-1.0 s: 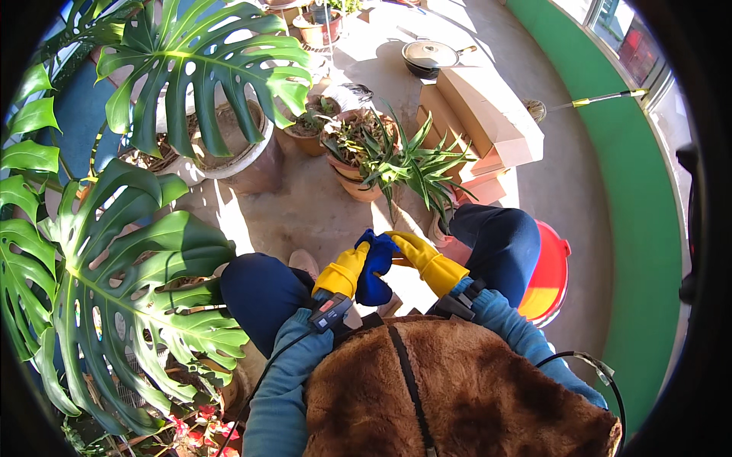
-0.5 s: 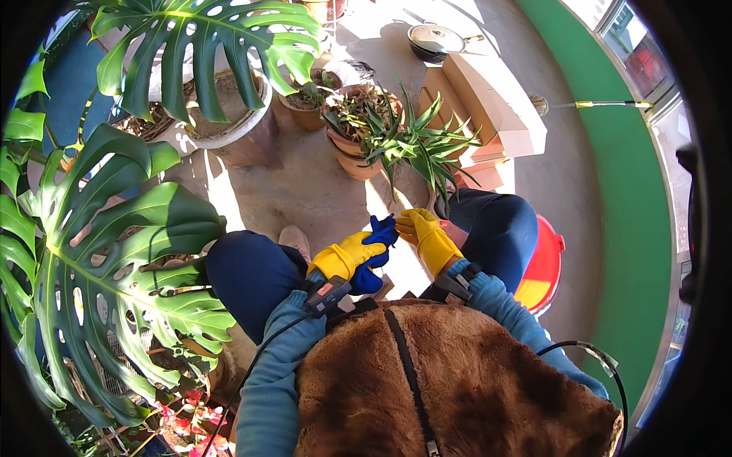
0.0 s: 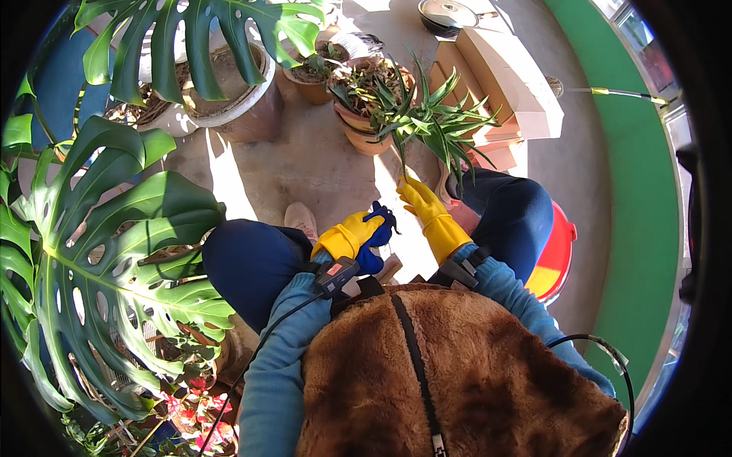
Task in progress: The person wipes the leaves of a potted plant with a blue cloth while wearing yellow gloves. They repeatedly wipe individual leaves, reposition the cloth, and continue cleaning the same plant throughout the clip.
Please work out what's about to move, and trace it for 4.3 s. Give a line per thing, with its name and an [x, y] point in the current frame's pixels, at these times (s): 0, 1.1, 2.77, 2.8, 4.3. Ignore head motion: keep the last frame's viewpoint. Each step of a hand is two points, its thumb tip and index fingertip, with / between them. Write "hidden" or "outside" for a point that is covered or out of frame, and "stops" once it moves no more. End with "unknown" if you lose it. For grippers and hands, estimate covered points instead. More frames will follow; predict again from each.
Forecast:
blue cloth: [375, 238] [379, 243] [381, 223] [381, 221] [399, 164]
left hand: [379, 237]/[381, 220] [387, 234]/[387, 214] [371, 199]/[372, 200] [372, 197]/[374, 198] [382, 155]/[386, 137]
right hand: [406, 200]/[399, 184] [384, 209]/[376, 202] [372, 214]/[370, 191] [373, 211]/[372, 189] [421, 158]/[420, 150]

